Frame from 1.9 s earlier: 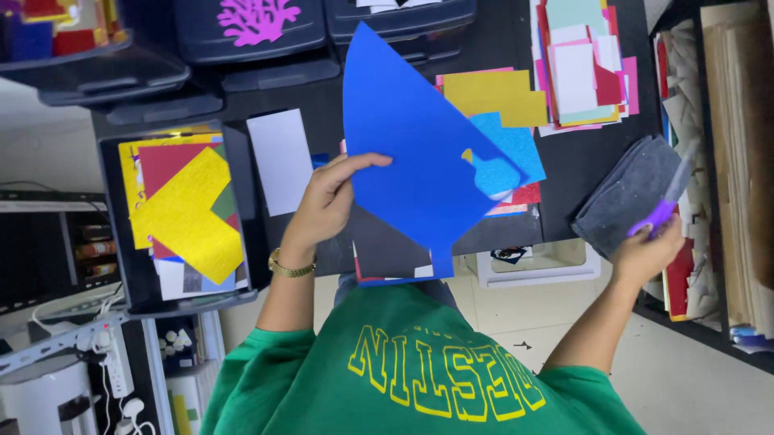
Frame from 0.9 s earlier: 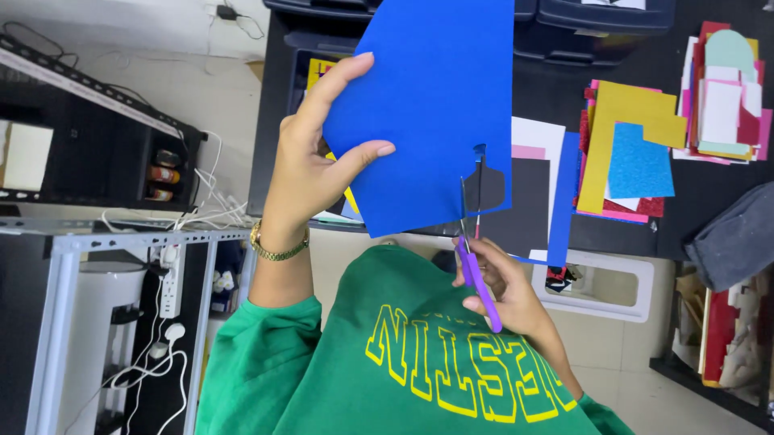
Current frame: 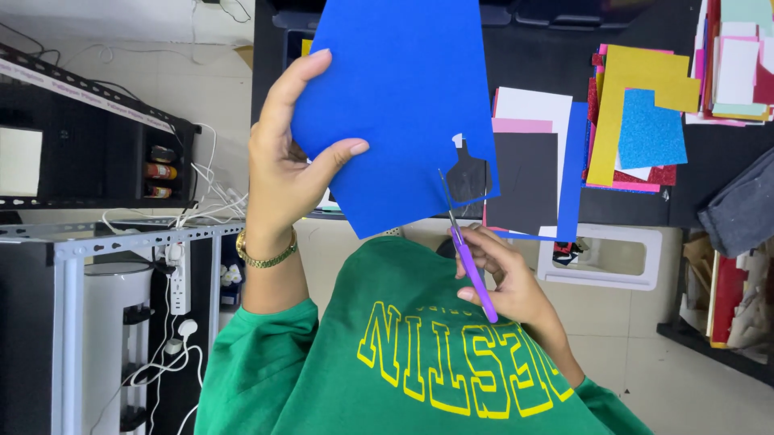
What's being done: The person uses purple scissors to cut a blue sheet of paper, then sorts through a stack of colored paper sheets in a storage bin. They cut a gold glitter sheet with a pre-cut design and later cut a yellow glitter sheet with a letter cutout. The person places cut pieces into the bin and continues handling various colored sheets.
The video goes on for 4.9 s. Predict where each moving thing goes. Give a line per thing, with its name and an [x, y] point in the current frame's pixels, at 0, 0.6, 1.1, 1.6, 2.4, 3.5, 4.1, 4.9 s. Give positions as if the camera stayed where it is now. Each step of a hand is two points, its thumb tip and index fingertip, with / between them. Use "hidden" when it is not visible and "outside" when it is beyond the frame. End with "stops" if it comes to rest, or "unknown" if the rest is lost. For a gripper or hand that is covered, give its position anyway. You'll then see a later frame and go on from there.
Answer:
blue paper sheet: [397, 109] [403, 102] [404, 105] [429, 117] [465, 98] outside outside outside
purple scissors: [460, 242] [461, 238] [460, 234] [464, 235] [479, 226] [754, 335] outside outside
left hand: [363, 140]/[319, 61] [367, 132]/[324, 56] [370, 131]/[330, 55] [393, 153]/[366, 74] [425, 178]/[338, 70] outside outside outside
right hand: [456, 294]/[455, 230] [454, 284]/[458, 226] [454, 281]/[457, 231] [451, 281]/[456, 231] [460, 263]/[472, 219] [750, 387]/[724, 325] outside outside

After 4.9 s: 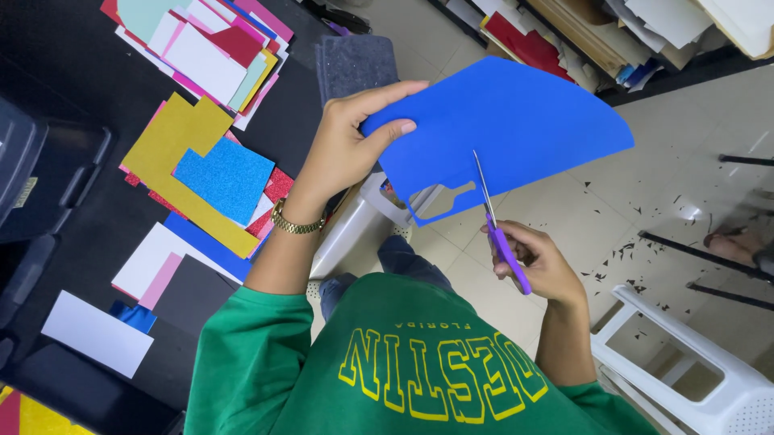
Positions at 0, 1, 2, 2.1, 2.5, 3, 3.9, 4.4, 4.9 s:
blue paper sheet: [490, 130] [472, 96] [67, 371] [93, 378] [175, 333] [188, 307] [192, 299] [199, 303] [199, 303]
purple scissors: [496, 227] [489, 222] [315, 141] [312, 131] [295, 156] [302, 172] stops
yellow glitter L-shaped sheet: [48, 421] [48, 421] [48, 421] [48, 421] [48, 421] [48, 421] [48, 421] [48, 421] outside
left hand: [414, 122]/[424, 81] [396, 108]/[399, 74] [137, 392]/[106, 399] [149, 403]/[121, 412] [192, 374]/[173, 367] [199, 351]/[185, 337] [183, 333]/[148, 337] [174, 326]/[136, 335] outside
right hand: [492, 272]/[486, 229] [489, 268]/[482, 225] [318, 162]/[310, 150] [311, 155]/[307, 141] [274, 202]/[271, 189] [206, 305]/[212, 288] [204, 287]/[213, 277] [222, 280]/[213, 272] [155, 305]/[137, 305]

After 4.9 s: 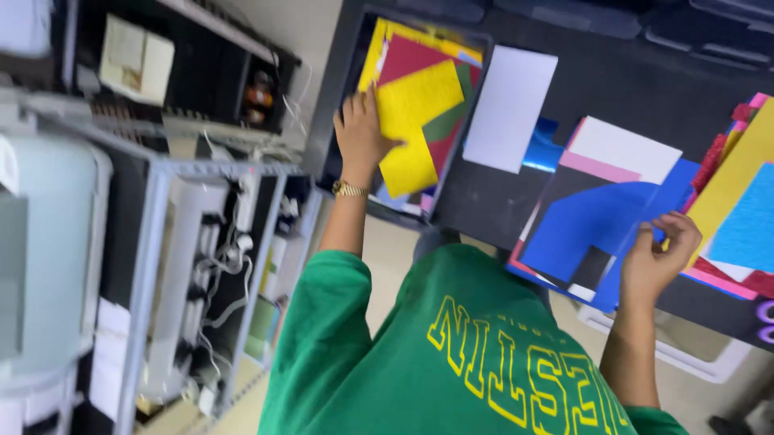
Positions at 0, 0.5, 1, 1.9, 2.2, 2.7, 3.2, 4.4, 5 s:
yellow glitter L-shaped sheet: [409, 121] [374, 96] [570, 169] [746, 207] [737, 205] [684, 226] stops
green pentagon paper: [447, 118] [428, 96] [448, 156] [464, 148] [437, 143] [426, 142] [477, 177] [336, 127] [249, 146]
dark red paper sheet: [411, 60] [411, 60] [411, 60] [411, 60] [411, 60] [411, 60] [409, 102] [339, 96] [242, 122]
left hand: [405, 145]/[370, 84] [335, 92]/[336, 78] [466, 135]/[479, 98] [447, 163]/[448, 148] [436, 158]/[404, 105] [403, 131]/[405, 129] [380, 128]/[349, 96] [317, 148]/[293, 120] [229, 165]/[205, 149]
right hand: [650, 229]/[665, 222] [497, 192]/[505, 180] [574, 216]/[579, 208] [704, 240]/[749, 236] [718, 237]/[763, 232] [589, 196]/[601, 181] [503, 177]/[503, 166] [300, 181]/[298, 160] [408, 138]/[383, 110]

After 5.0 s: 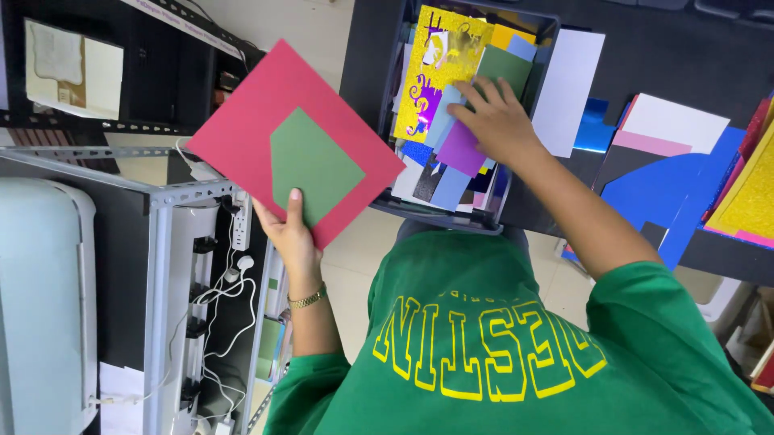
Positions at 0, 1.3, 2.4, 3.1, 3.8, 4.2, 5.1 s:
green pentagon paper: [312, 167] [382, 123] [492, 216] [487, 175] [471, 176] [324, 156] hidden
dark red paper sheet: [294, 139] [355, 93] [503, 221] [499, 148] [479, 144] [307, 127] [382, 90]
long light blue paper strip: [451, 187] [483, 53] [439, 108] [440, 103] [403, 87] [209, 115] [309, 80]
green rectangular paper: [504, 70] [488, 130] [451, 228] hidden hidden hidden hidden
light blue rectangular paper: [522, 47] [520, 15] [525, 134] [449, 220] [425, 206] [303, 203] [360, 186]
pale aqua square paper: [443, 118] [443, 118] [443, 118] [443, 118] [443, 118] [443, 118] [426, 134]
small purple paper: [462, 149] hidden hidden hidden hidden [479, 157] [423, 192]
left hand: [294, 192]/[256, 177] [358, 151]/[317, 131] [438, 217]/[420, 176] [450, 219]/[433, 188] [417, 214]/[386, 182] [306, 203]/[245, 194] [364, 196]/[323, 171]
right hand: [476, 135]/[450, 107] [491, 87]/[519, 45] [545, 158]/[541, 154] [471, 215]/[488, 223] [562, 84]/[557, 72] [473, 158]/[470, 95] [438, 179]/[449, 131]

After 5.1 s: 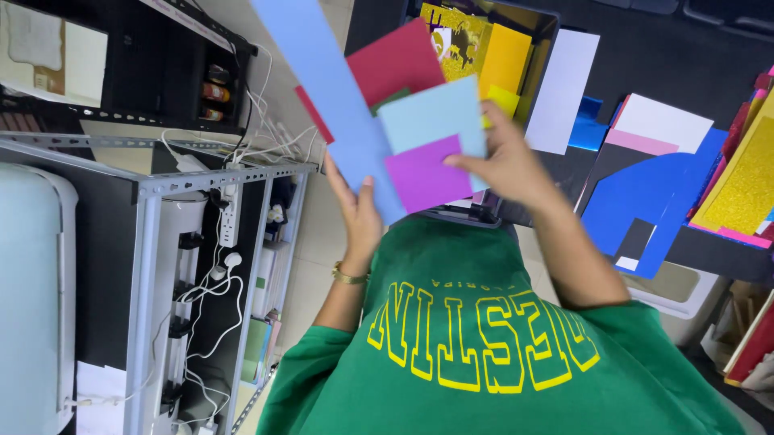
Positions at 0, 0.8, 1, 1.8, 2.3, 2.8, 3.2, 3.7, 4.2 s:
green pentagon paper: hidden [346, 116] [322, 121] [351, 123] [427, 141] [506, 160] [569, 158] outside outside
dark red paper sheet: [387, 73] [319, 87] [298, 93] [322, 94] [419, 64] [516, 129] [581, 119] outside outside
long light blue paper strip: [312, 60] [210, 77] [177, 90] [220, 95] [375, 48] [447, 72] [531, 43] outside outside
pale aqua square paper: [432, 117] [305, 147] [281, 153] [308, 151] [387, 141] [482, 149] [550, 156] outside outside
small purple paper: [428, 174] [349, 182] [329, 185] [352, 187] [407, 197] [528, 200] [629, 203] [763, 207] outside
orange rectangular paper: [504, 58] [504, 58] [502, 57] [534, 42] [439, 194] [446, 193] [605, 123] outside outside
yellow rectangular paper: [501, 105] [501, 105] [488, 141] [453, 121] hidden [502, 165] [695, 148] outside outside
left hand: [367, 179]/[326, 153] [329, 177]/[271, 171] [306, 180]/[250, 178] [325, 182]/[276, 174] [406, 170]/[374, 136] [444, 214]/[418, 170] [500, 192]/[483, 148] [710, 187]/[691, 136] outside
right hand: [445, 160]/[456, 112] [499, 116]/[475, 102] [492, 117]/[464, 99] [507, 108]/[493, 110] [468, 141]/[474, 124] [490, 206]/[497, 214] [501, 217]/[525, 229] [667, 238]/[683, 216] [751, 259]/[765, 252]

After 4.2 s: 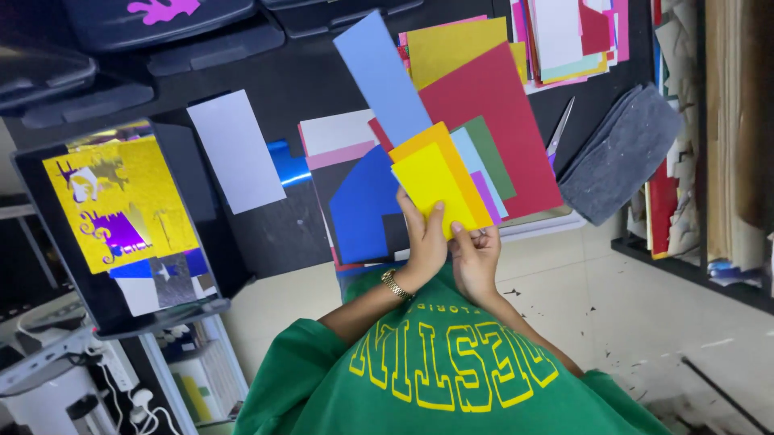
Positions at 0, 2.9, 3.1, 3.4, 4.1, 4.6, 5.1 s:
gold glitter sheet with lettering cutouts: [118, 203] outside outside outside [41, 239] [70, 231] outside
left hand: [440, 202]/[412, 176] outside outside outside [58, 306]/[49, 289] [55, 317]/[43, 296] [11, 323]/outside

